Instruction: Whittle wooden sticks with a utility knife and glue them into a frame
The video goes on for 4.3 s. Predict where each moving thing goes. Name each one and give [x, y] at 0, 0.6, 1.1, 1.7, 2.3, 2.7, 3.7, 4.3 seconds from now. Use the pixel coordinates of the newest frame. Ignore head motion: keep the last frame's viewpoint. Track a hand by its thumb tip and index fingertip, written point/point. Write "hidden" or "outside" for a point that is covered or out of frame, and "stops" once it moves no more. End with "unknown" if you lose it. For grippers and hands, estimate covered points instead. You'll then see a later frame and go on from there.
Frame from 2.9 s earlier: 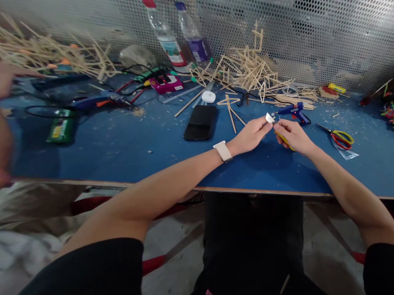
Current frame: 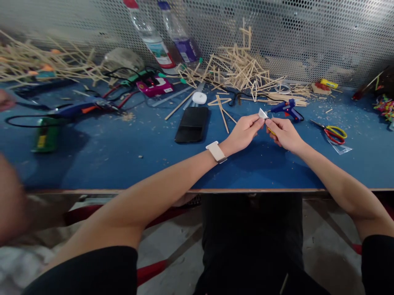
yellow utility knife with exposed blade: [270, 127] [267, 125] [270, 125] [277, 120] [253, 116] [283, 106] [337, 88] [325, 86]
yellow and black utility knife: hidden hidden [197, 139] [197, 139] [197, 139] [244, 122] [347, 85] [343, 94]
left hand: [269, 118]/[257, 130] [265, 122]/[258, 128] [269, 118]/[261, 127] [269, 124]/[262, 128] [268, 134]/[270, 130] [268, 141]/[266, 141] [217, 93]/[216, 86] [198, 120]/[182, 108]
right hand: [263, 114]/[269, 131] [260, 119]/[266, 134] [260, 115]/[266, 131] [261, 119]/[272, 126] [245, 123]/[248, 119] unknown

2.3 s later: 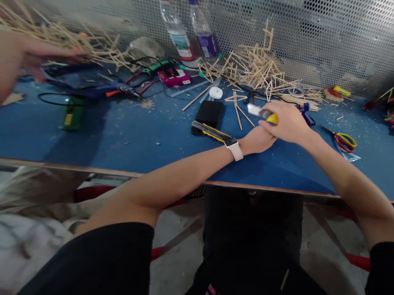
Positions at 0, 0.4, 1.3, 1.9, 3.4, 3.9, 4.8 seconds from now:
yellow utility knife with exposed blade: [267, 116] [296, 109] [350, 96] [339, 94] [332, 95] [281, 112] [278, 121]
yellow and black utility knife: [211, 132] [259, 120] [362, 95] [358, 103] stops
left hand: [278, 134]/[280, 131] [278, 141]/[276, 141] [235, 89]/[236, 83] [212, 113]/[198, 101] unknown

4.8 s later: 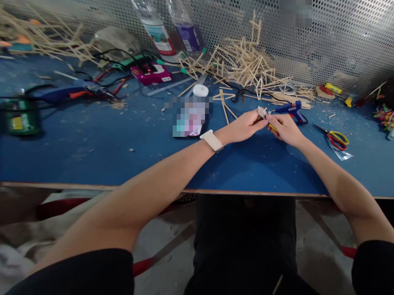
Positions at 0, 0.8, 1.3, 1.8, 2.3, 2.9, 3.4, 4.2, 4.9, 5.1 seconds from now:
yellow utility knife with exposed blade: [270, 122] [273, 122] [271, 122] [271, 123] [270, 122] [272, 117] [269, 114] [268, 118] stops
left hand: [270, 121]/[263, 125] [270, 117]/[265, 124] [265, 119]/[260, 121] [267, 119]/[261, 123] [271, 118]/[263, 126] [271, 116]/[261, 122] [264, 124]/[261, 119] [269, 119]/[265, 126] [264, 115]/[263, 122] [264, 120]/[262, 126]
right hand: [266, 113]/[270, 130] [267, 104]/[272, 126] [266, 110]/[270, 129] [265, 112]/[268, 131] [265, 113]/[269, 130] [269, 107]/[272, 126] [266, 109]/[270, 129] [262, 111]/[268, 130] [266, 112]/[271, 131] [265, 114]/[271, 132]

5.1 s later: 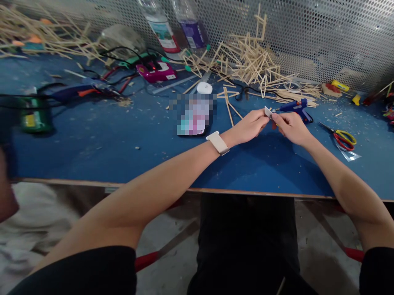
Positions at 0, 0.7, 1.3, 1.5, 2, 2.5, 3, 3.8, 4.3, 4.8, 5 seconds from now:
yellow utility knife with exposed blade: [272, 117] [278, 118] [274, 119] [275, 120] [277, 121] [293, 108] [277, 122] [276, 121] [294, 112] [279, 123] [278, 122]
left hand: [268, 118]/[266, 125] [279, 113]/[268, 128] [271, 119]/[269, 128] [271, 119]/[270, 127] [274, 114]/[270, 125] [272, 106]/[263, 120] [268, 111]/[265, 122] [273, 109]/[262, 120] [269, 107]/[268, 117] [273, 115]/[270, 123] [276, 114]/[271, 122]
right hand: [270, 112]/[275, 130] [272, 103]/[276, 126] [271, 108]/[276, 130] [273, 108]/[275, 130] [269, 109]/[274, 128] [290, 86]/[287, 111] [267, 111]/[272, 126] [266, 106]/[273, 123] [285, 90]/[286, 110] [268, 111]/[275, 127] [269, 109]/[275, 126]

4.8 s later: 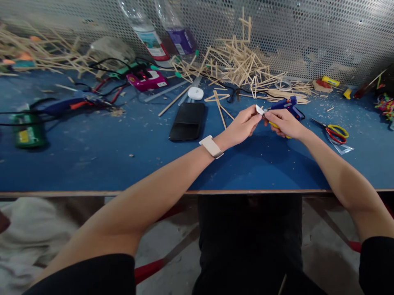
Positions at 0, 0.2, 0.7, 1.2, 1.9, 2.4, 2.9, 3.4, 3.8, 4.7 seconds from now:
yellow utility knife with exposed blade: [270, 121] [269, 121] [267, 119] [265, 118] [265, 119] [266, 119] [266, 110] [262, 114] [263, 115] [270, 113]
left hand: [264, 114]/[261, 122] [266, 113]/[263, 121] [264, 110]/[255, 120] [262, 110]/[253, 120] [261, 115]/[257, 119] [265, 113]/[257, 122] [265, 108]/[253, 123] [260, 112]/[257, 121] [263, 110]/[254, 122] [262, 103]/[251, 122]
right hand: [258, 111]/[267, 126] [258, 108]/[267, 125] [254, 106]/[267, 123] [255, 106]/[267, 124] [259, 110]/[266, 126] [260, 108]/[265, 125] [261, 103]/[268, 123] [259, 109]/[266, 126] [258, 109]/[266, 128] [264, 99]/[271, 120]

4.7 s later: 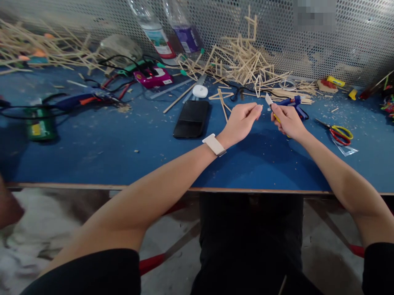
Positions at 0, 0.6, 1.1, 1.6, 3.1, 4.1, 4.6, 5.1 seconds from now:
short wooden stick: [259, 107] [263, 106] [261, 106] [260, 106] [254, 102] [254, 122] stops
left hand: [266, 102]/[254, 121] [267, 108]/[258, 118] [268, 104]/[257, 119] [263, 103]/[258, 117] [260, 104]/[248, 118] [213, 115]/[197, 106] [203, 106]/[190, 95] [194, 111]/[187, 94]
right hand: [268, 98]/[274, 120] [261, 104]/[273, 125] [264, 103]/[272, 124] [269, 99]/[274, 122] [269, 95]/[273, 120] [258, 119]/[268, 124] stops

